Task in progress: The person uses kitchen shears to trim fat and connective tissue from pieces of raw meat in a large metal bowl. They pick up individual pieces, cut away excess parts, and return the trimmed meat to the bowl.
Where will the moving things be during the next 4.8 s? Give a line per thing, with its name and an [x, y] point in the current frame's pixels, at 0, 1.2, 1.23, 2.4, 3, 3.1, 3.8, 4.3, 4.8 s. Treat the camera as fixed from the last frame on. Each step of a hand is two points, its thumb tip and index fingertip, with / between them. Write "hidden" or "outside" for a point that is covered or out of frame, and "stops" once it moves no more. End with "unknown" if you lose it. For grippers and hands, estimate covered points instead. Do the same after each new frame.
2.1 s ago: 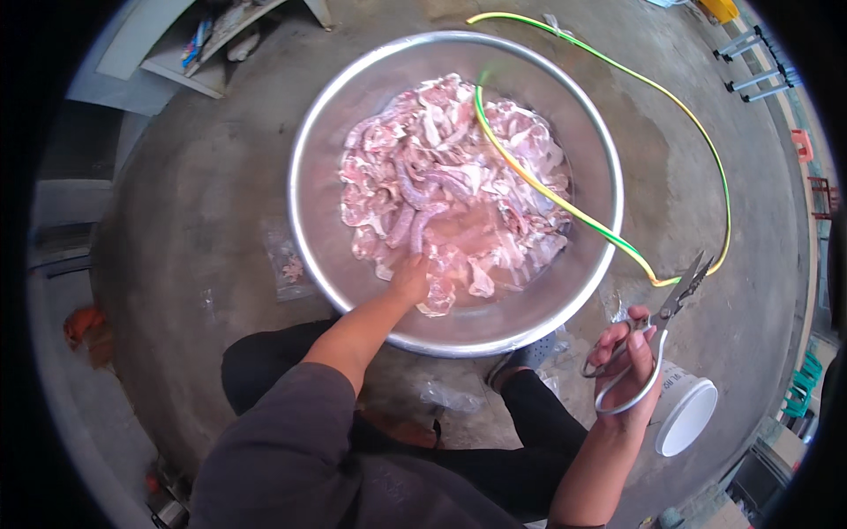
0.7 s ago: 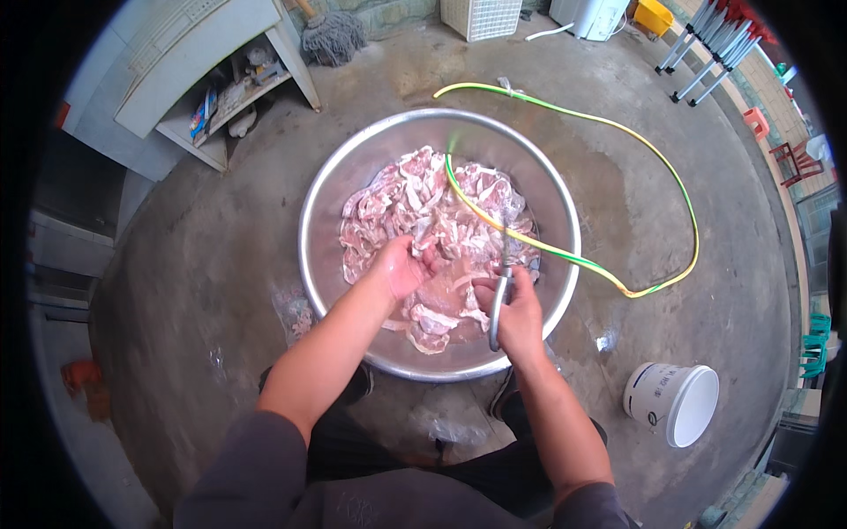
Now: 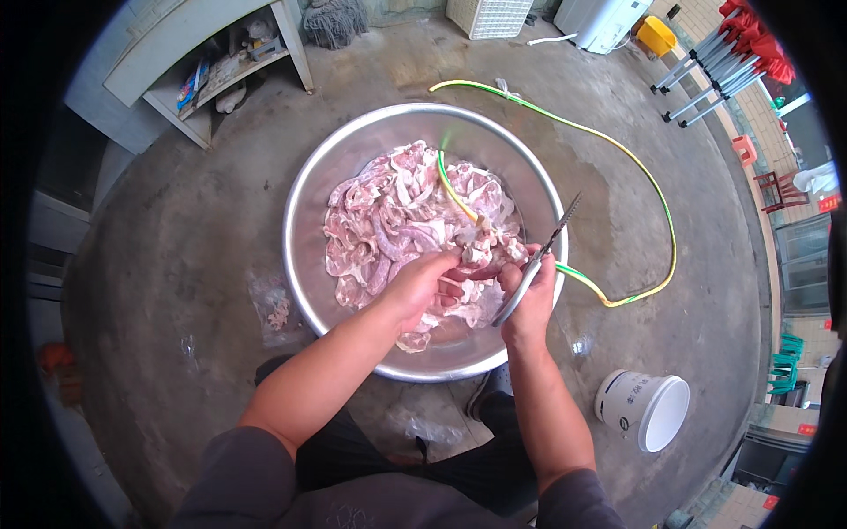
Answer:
metal kitchen shears: [537, 261] [487, 288] [483, 293] [466, 298] [478, 295] [502, 279] [474, 299] [473, 296] [526, 273]
piece of raw meat: [483, 255] [419, 230] [418, 230] [420, 227] [421, 233] [419, 233] [425, 216] [440, 232] [417, 220]
left hand: [450, 251]/[466, 264] [416, 235]/[426, 217] [411, 234]/[421, 215] [407, 234]/[417, 222] [410, 237]/[421, 229] [410, 238]/[419, 230] [415, 217]/[417, 212] [428, 231]/[430, 223] [397, 225]/[402, 214]
right hand: [505, 265]/[521, 250] [489, 314]/[462, 298] [484, 321]/[453, 305] [477, 328]/[446, 307] [488, 323]/[458, 304] [503, 314]/[477, 288] [464, 332]/[452, 303] [458, 323]/[450, 298] [500, 299]/[496, 276]

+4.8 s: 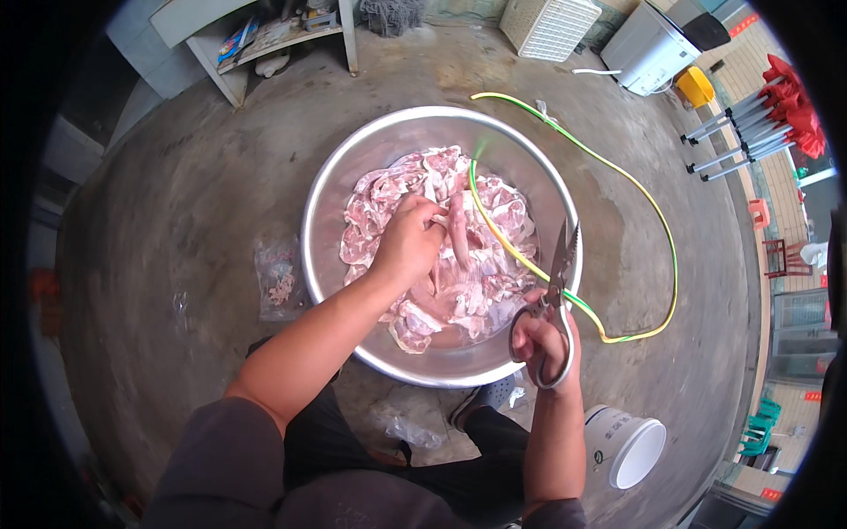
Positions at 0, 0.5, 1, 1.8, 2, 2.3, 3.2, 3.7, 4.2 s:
metal kitchen shears: [555, 299] [549, 294] [540, 298] [549, 293] [551, 293] [544, 293] [542, 289] [530, 288] [535, 288]
piece of raw meat: [457, 227] [509, 289] [503, 297] [512, 285] [514, 286] [509, 287] [500, 291] stops
left hand: [437, 228]/[443, 218] [494, 283]/[502, 246] [501, 278]/[509, 293] [502, 306]/[488, 297] [502, 309]/[486, 300] [505, 312]/[487, 300] [493, 305]/[491, 308] [496, 299]/[496, 300] [497, 303]/[491, 306]
right hand: [527, 320]/[525, 297] [519, 296]/[534, 279] [507, 306]/[528, 276] [521, 304]/[529, 281] [522, 304]/[529, 286] [518, 306]/[523, 291] [511, 310]/[520, 280] [501, 306]/[524, 265] [504, 309]/[521, 272]

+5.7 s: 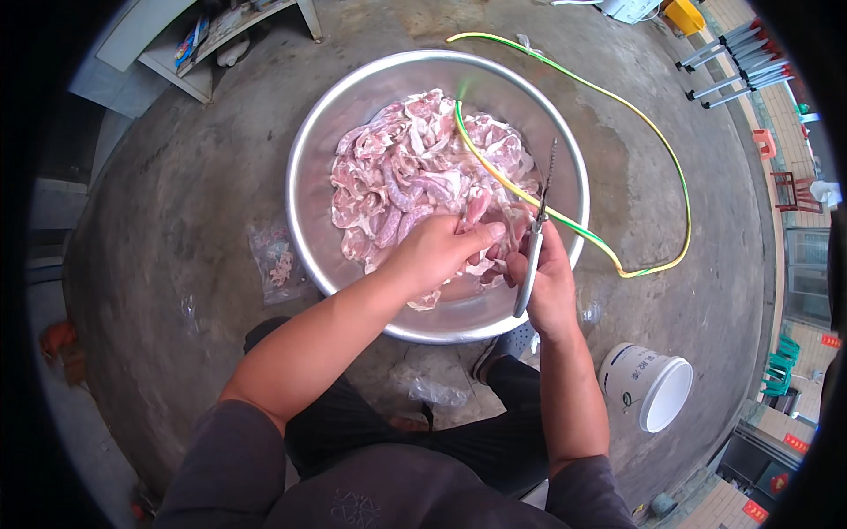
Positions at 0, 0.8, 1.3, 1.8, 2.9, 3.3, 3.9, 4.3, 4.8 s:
metal kitchen shears: [539, 227] [529, 230] [527, 240] [484, 276] [494, 250] [495, 254] [515, 257] [553, 226] [540, 236]
piece of raw meat: [491, 231] [489, 229] [456, 194] [441, 169] [459, 187] [463, 187] [463, 184] [497, 221] [488, 234]
left hand: [491, 240]/[488, 245] [487, 243]/[483, 252] [458, 199]/[457, 211] [439, 181]/[443, 189] [461, 202]/[473, 214] [463, 207]/[473, 218] [462, 203]/[483, 203] [483, 242]/[498, 246] [475, 226]/[466, 211]
right hand: [505, 254]/[513, 222] [497, 254]/[506, 235] [496, 266]/[498, 233] [480, 296]/[459, 272] [502, 267]/[466, 252] [492, 271]/[470, 254] [543, 276]/[484, 262] [524, 237]/[533, 213] [506, 250]/[520, 223]

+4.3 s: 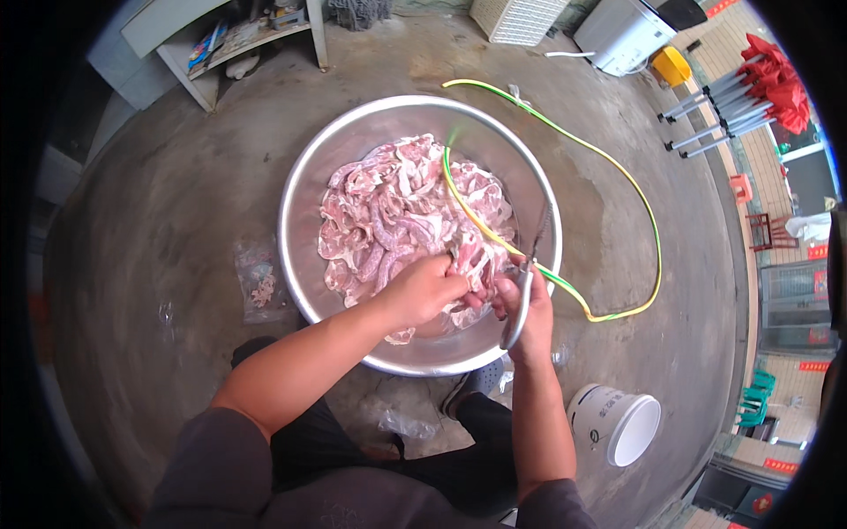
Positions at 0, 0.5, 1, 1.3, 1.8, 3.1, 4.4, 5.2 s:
metal kitchen shears: [528, 271] [515, 279] [502, 287] [502, 293] [528, 282] [469, 304] [517, 295] [489, 305]
piece of raw meat: [478, 264] [470, 275] [477, 281] [477, 282] [483, 289] [452, 251] [444, 245] [450, 237]
left hand: [465, 282]/[477, 287] [459, 267]/[452, 253] [459, 281]/[464, 273] [468, 284]/[471, 279] [476, 301]/[473, 292] [449, 249]/[446, 242] [442, 246]/[439, 237] [440, 238]/[444, 235]
right hand: [501, 280]/[510, 259] [485, 291]/[499, 268] [473, 299]/[489, 274] [472, 301]/[490, 274] [498, 287]/[501, 281] [462, 314]/[447, 302] [517, 306]/[494, 292] [494, 326]/[465, 311]

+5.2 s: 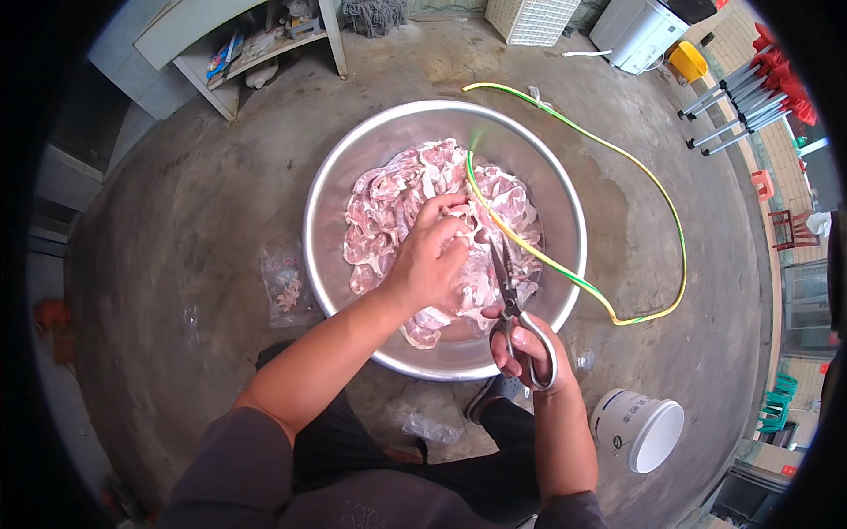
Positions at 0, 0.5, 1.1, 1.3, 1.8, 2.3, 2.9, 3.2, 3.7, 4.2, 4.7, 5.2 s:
metal kitchen shears: [512, 308] [512, 306] [516, 296] [517, 294] [553, 293] [545, 292] [526, 288] [533, 284] [537, 290] [541, 281] [526, 285] [540, 283]
piece of raw meat: [472, 241] [484, 252] [497, 271] [497, 274] [510, 293] [500, 306] [474, 316] [475, 298] [508, 297] [498, 293] [481, 275] [490, 286]
small strip of trimmed fat: hidden hidden hidden hidden [480, 270] [389, 237] hidden hidden hidden hidden hidden hidden
left hand: [462, 242]/[467, 239] [473, 256]/[477, 253] [489, 281]/[490, 278] [489, 285]/[492, 285] [474, 269]/[484, 274] [376, 239]/[384, 243] [314, 251]/[312, 249] [460, 304]/[469, 242] [478, 294]/[508, 264] [477, 293]/[472, 250] [477, 285]/[464, 232] [470, 287]/[464, 227]
right hand: [517, 329]/[489, 314] [527, 321]/[486, 317] [536, 303]/[488, 303] [544, 300]/[493, 304] [527, 295]/[536, 275] [521, 297]/[526, 285] [494, 298]/[494, 289] [505, 302]/[499, 295] [511, 299]/[525, 273] [518, 303]/[511, 293] [501, 289]/[514, 271] [508, 298]/[519, 265]

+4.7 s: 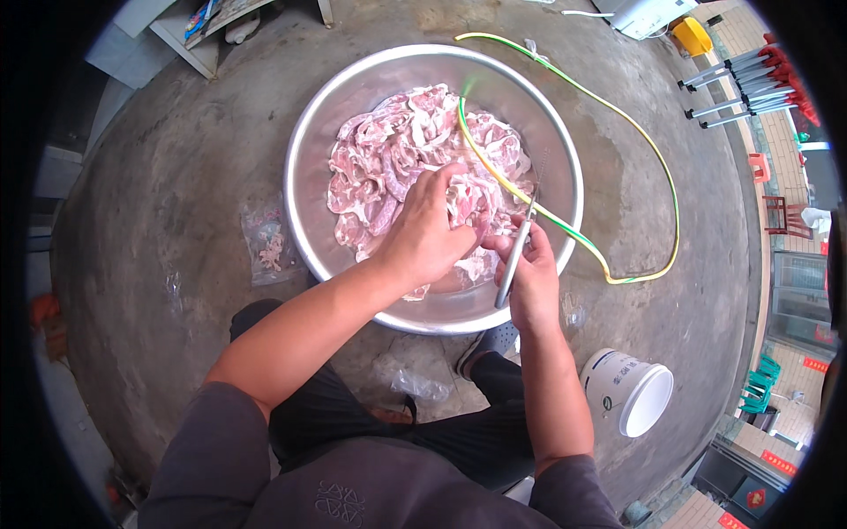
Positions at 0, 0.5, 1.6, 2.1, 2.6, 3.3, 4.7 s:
metal kitchen shears: [524, 231] [541, 230] [519, 229] [499, 256] [473, 256] [548, 235] [557, 243]
piece of raw meat: [476, 218] [486, 231] [478, 241] [449, 194] [459, 178] [488, 234] [501, 263]
left hand: [471, 229]/[458, 171] [464, 231]/[457, 165] [470, 243]/[465, 254] [427, 168]/[433, 174] [437, 176]/[441, 184] [457, 210]/[461, 215] [310, 193]/[315, 200]
right hand: [498, 235]/[511, 217] [506, 245]/[517, 209] [489, 252]/[510, 203] [492, 273]/[470, 251] [483, 267]/[449, 261] [526, 236]/[523, 223] [522, 259]/[520, 251]

